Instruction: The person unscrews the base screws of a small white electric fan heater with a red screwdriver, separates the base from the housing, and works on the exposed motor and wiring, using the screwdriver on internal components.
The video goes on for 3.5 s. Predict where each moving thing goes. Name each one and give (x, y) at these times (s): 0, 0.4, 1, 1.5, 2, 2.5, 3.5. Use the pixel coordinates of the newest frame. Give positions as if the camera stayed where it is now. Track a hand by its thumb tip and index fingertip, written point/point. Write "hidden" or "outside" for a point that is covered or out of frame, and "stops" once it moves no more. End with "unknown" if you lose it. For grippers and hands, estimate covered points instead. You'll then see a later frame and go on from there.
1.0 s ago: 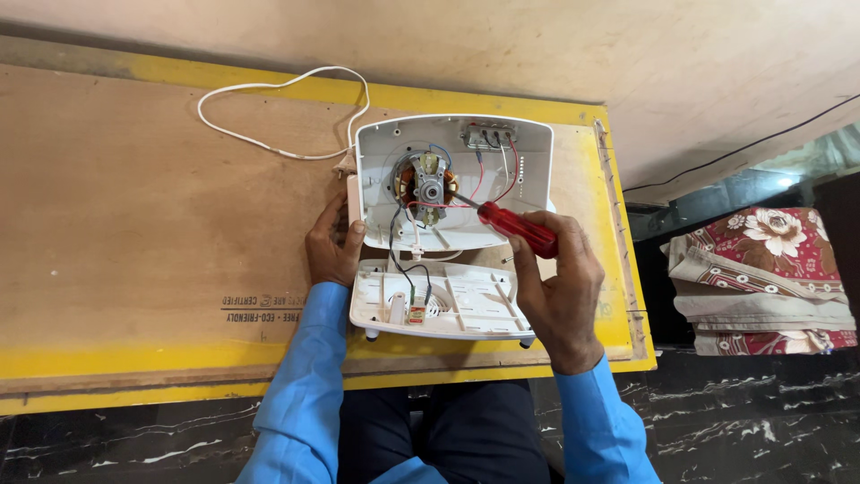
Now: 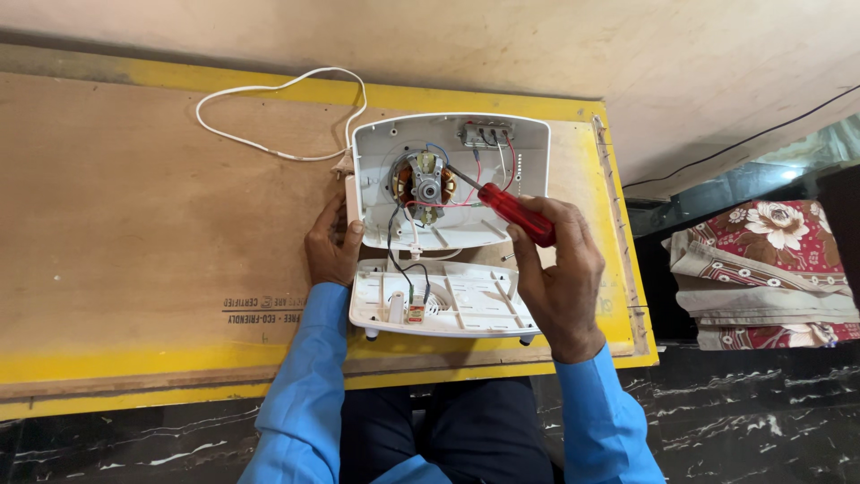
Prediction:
red-handled screwdriver: (508, 208) (511, 210) (520, 209) (532, 204) (530, 204) (539, 212) (490, 211)
right hand: (512, 228)/(528, 204) (515, 228)/(532, 204) (520, 226)/(538, 203) (525, 221)/(546, 201) (520, 224)/(538, 204) (540, 228)/(562, 205) (493, 227)/(511, 200)

